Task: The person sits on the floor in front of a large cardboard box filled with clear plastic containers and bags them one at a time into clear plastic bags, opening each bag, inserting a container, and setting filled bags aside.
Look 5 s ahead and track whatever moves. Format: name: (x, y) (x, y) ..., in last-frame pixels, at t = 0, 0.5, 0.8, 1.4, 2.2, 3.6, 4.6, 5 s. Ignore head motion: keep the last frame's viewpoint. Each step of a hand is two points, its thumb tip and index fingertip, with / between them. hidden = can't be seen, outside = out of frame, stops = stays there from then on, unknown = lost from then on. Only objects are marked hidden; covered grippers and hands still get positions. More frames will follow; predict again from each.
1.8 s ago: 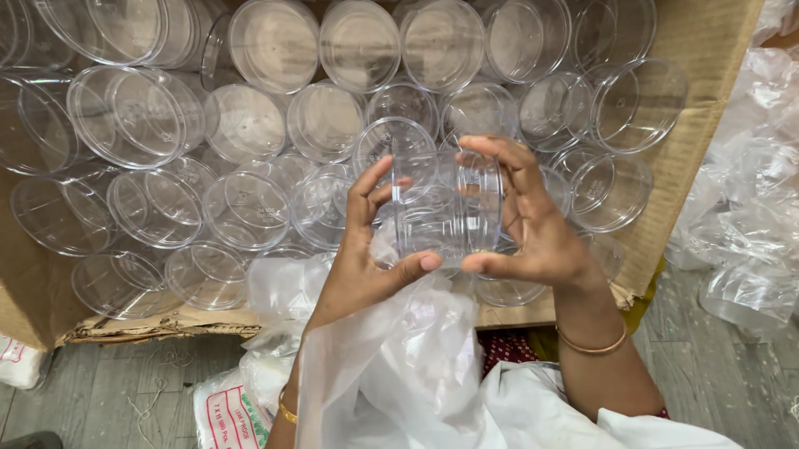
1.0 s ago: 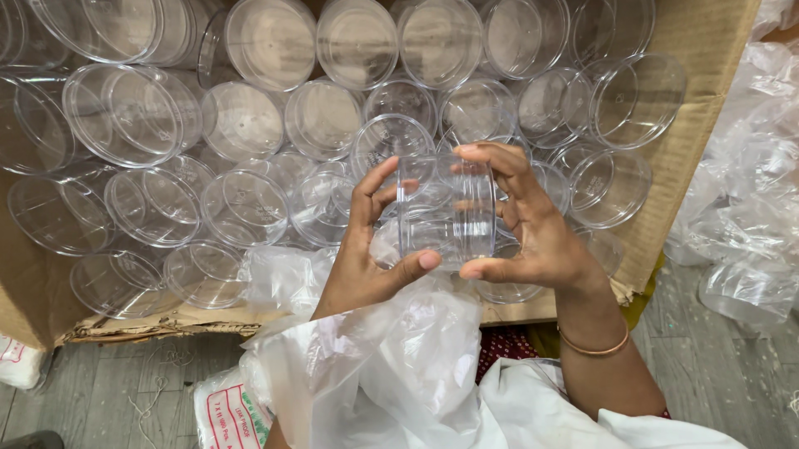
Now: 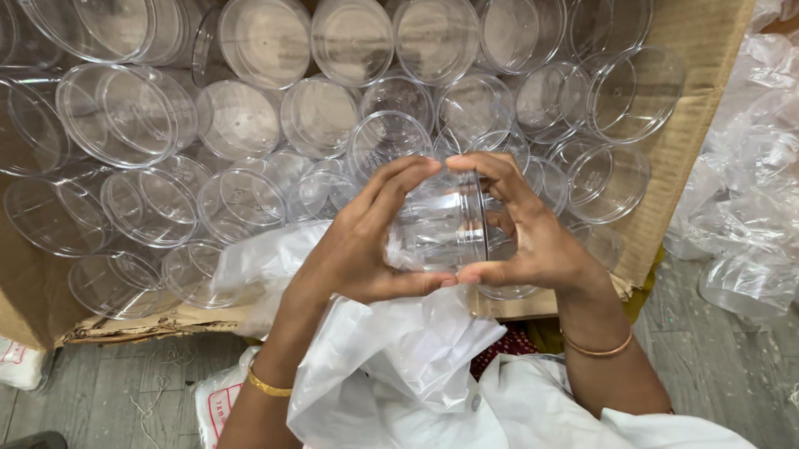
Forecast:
clear plastic container: (439, 222) (435, 227) (443, 220) (549, 82) (544, 104) stops
clear plastic container: (388, 147) (388, 147) (388, 147) (388, 147) (330, 187) (413, 211) (435, 223) (485, 188)
bunch of clear plastic bags: (362, 318) (363, 326) (370, 325) (369, 300) (343, 282) (341, 301) (364, 323) (368, 297)
left hand: (449, 285)/(432, 163) (451, 290)/(434, 171) (452, 288)/(431, 162) (371, 219)/(365, 194) (284, 206)/(293, 129) (377, 249)/(384, 162) (428, 258)/(426, 163) (403, 198)/(391, 160)
right hand: (462, 285)/(453, 165) (470, 292)/(452, 166) (461, 274)/(466, 148) (520, 123)/(572, 54) (381, 149)/(384, 140) (446, 269)/(438, 134) (459, 282)/(449, 159) (572, 172)/(484, 131)

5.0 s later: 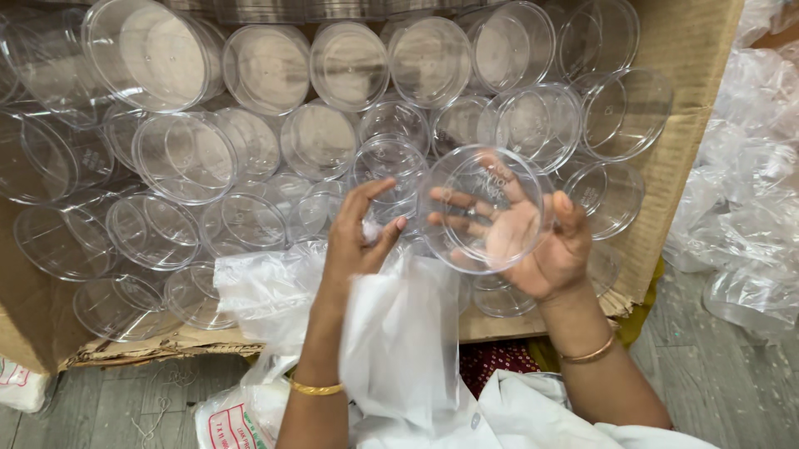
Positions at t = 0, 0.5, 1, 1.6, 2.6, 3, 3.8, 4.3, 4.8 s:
clear plastic container: (482, 210) (498, 212) (501, 211) (446, 106) (438, 110) stops
bunch of clear plastic bags: (368, 318) (369, 317) (368, 314) (366, 307) (369, 290) (369, 288) (384, 287) (388, 290) (390, 292)
clear plastic bag: hidden hidden hidden hidden hidden (437, 281) (739, 124) (779, 103) hidden
left hand: (403, 219)/(390, 182) (391, 216)/(395, 211) (390, 217)/(394, 212) (386, 198)/(390, 190) (423, 169)/(411, 184) (422, 176)/(414, 186) stops
right hand: (567, 194)/(480, 153) (570, 179)/(465, 165) (587, 173)/(480, 155) (441, 150)/(446, 112) (422, 269)/(426, 206) (469, 269)/(463, 260) (704, 91)/(711, 88) (787, 54)/(794, 48) unknown

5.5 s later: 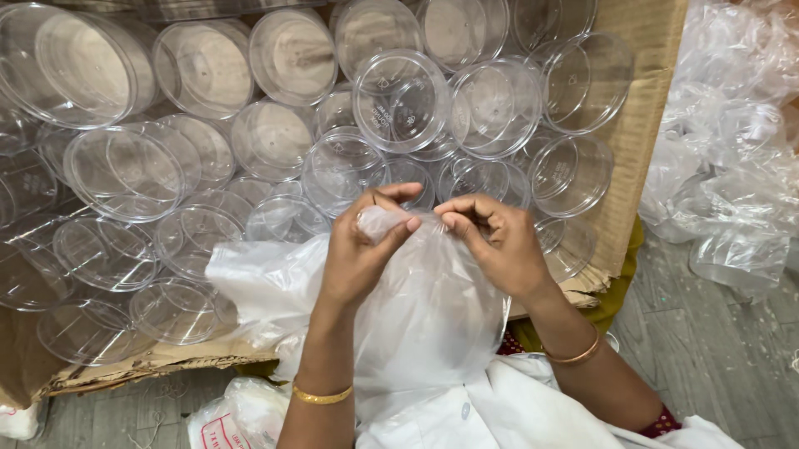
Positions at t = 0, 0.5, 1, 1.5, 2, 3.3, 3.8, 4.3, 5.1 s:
clear plastic container: (401, 101) (401, 101) (401, 101) (401, 101) (365, 140) (691, 166) hidden hidden hidden
bunch of clear plastic bags: (368, 299) (373, 300) (336, 264) (330, 256) (332, 282) (358, 311) (368, 300) (382, 296) (391, 292)
clear plastic bag: (431, 287) (433, 288) (436, 202) (414, 174) (367, 207) (690, 160) hidden hidden hidden
clear plastic bag: hidden hidden hidden hidden hidden hidden hidden (447, 296) (471, 289)
left hand: (415, 222)/(407, 213) (405, 211)/(404, 235) (366, 142)/(344, 150) (349, 106)/(342, 98) (299, 149)/(301, 115) (396, 207)/(380, 183) (429, 205)/(424, 197) (463, 220)/(464, 204) (425, 174)/(432, 209)
right hand: (449, 220)/(443, 212) (451, 206)/(442, 209) (526, 104)/(519, 107) (471, 56)/(461, 50) (439, 110)/(428, 100) (767, 134)/(695, 103) (732, 34)/(690, 26) (475, 233)/(468, 210) (565, 206)/(541, 224)

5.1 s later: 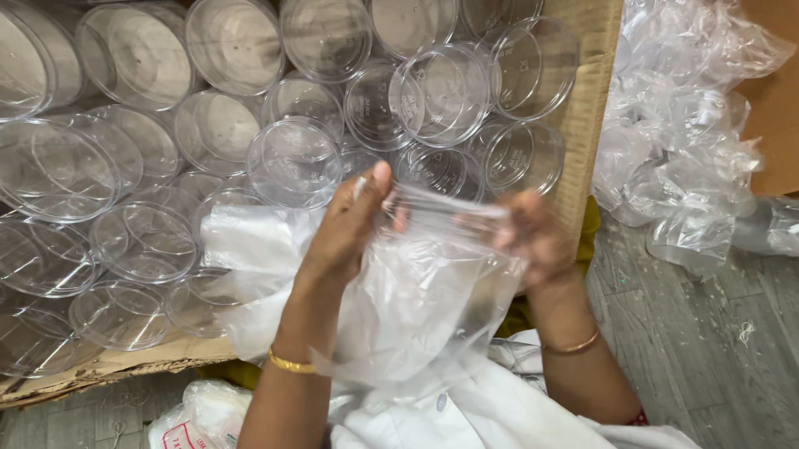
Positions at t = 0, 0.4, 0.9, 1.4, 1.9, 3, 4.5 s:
clear plastic container: (441, 96) (441, 96) (466, 156) (477, 177) (696, 92) hidden hidden
bunch of clear plastic bags: (350, 287) (346, 252) (350, 257) (356, 272) (367, 268) (344, 273) (348, 276)
clear plastic bag: (431, 281) (443, 162) (456, 200) (474, 207) (685, 97) hidden hidden
clear plastic bag: hidden hidden hidden hidden hidden (420, 239) (420, 259)
left hand: (381, 166)/(391, 202) (392, 89)/(373, 87) (401, 119)/(417, 111) (424, 124)/(420, 147) (430, 143)/(409, 122) (408, 131)/(404, 149) (426, 172)/(418, 172)
right hand: (521, 195)/(499, 214) (507, 65)/(495, 48) (528, 122)/(520, 116) (516, 150)/(462, 158) (754, 126)/(715, 76) (454, 186)/(450, 172) (452, 199)/(446, 192)

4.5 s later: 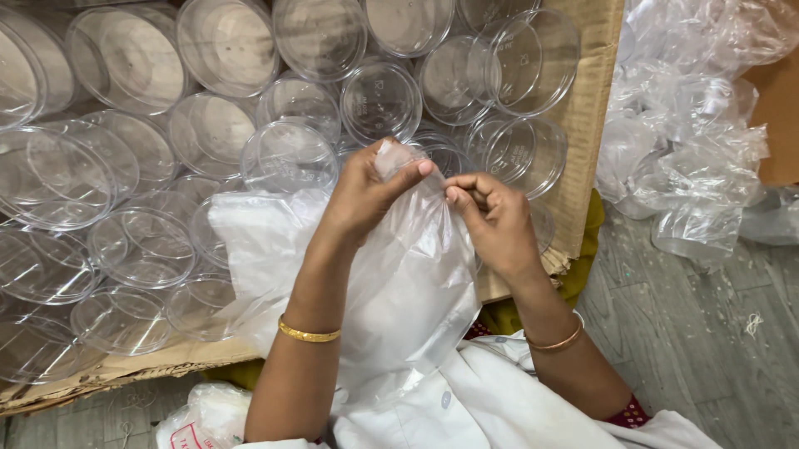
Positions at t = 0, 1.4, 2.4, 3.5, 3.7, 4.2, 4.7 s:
clear plastic container: (434, 166) (434, 166) (636, 149) hidden hidden hidden hidden
bunch of clear plastic bags: (350, 274) (344, 271) (463, 228) (444, 256) (443, 256) (437, 264) (444, 277)
clear plastic bag: (422, 256) (443, 231) (616, 186) hidden hidden hidden hidden
clear plastic bag: hidden hidden hidden hidden hidden (475, 234) (503, 224)
left hand: (426, 168)/(418, 168) (413, 158)/(398, 142) (602, 91)/(609, 78) (504, 137)/(502, 124) (506, 116)/(504, 126) (486, 153)/(493, 146) (454, 130)/(447, 160)
right hand: (452, 194)/(447, 188) (497, 211)/(494, 209) (683, 97)/(649, 93) (670, 29)/(683, 3) (570, 143)/(597, 86) (513, 177)/(511, 168) (613, 189)/(592, 203)

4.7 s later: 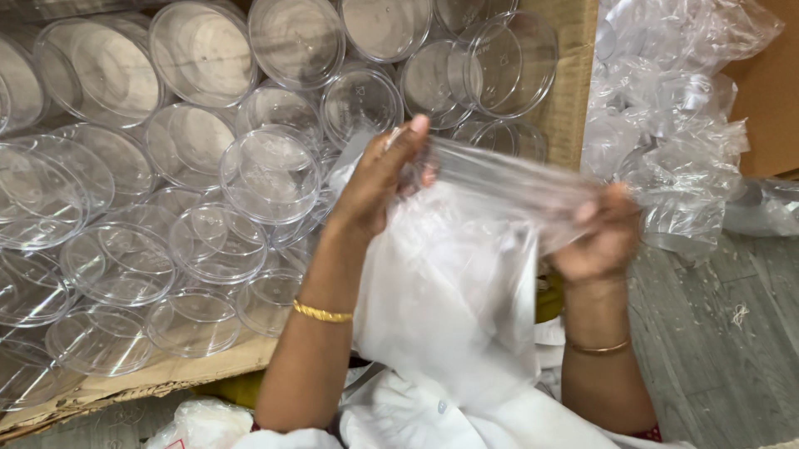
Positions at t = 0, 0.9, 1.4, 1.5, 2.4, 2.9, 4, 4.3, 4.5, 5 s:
clear plastic container: (509, 150) (544, 155) (618, 154) (600, 160) (646, 23) hidden hidden hidden hidden hidden
clear plastic container: (271, 175) (271, 175) (271, 175) (271, 175) (271, 175) (271, 175) (271, 175) (293, 150) (305, 137) (326, 114)
bunch of clear plastic bags: (431, 281) (429, 254) (452, 223) (448, 231) (442, 259) (423, 289) (357, 298) (293, 307) (312, 266) (328, 257)
clear plastic bag: (487, 224) (512, 167) (599, 183) (584, 191) (653, 23) hidden hidden hidden hidden hidden
clear plastic bag: hidden hidden hidden hidden hidden hidden (356, 306) (315, 208) (213, 90) (293, 69)
left hand: (434, 132)/(429, 162) (501, 122)/(501, 116) (567, 98)/(568, 104) (554, 97)/(546, 97) (476, 151)/(466, 147) (429, 160)/(447, 155) (247, 207)/(275, 221) (236, 168)/(220, 177) (247, 154)/(237, 137) (286, 122)/(277, 111)
right hand: (594, 186)/(574, 201) (624, 137)/(621, 139) (672, 123)/(642, 116) (654, 123)/(611, 120) (667, 23)/(640, 8) (427, 209)/(432, 142) (411, 194)/(414, 228) (353, 117)/(344, 113) (333, 123)/(331, 120) (356, 83)/(360, 72)

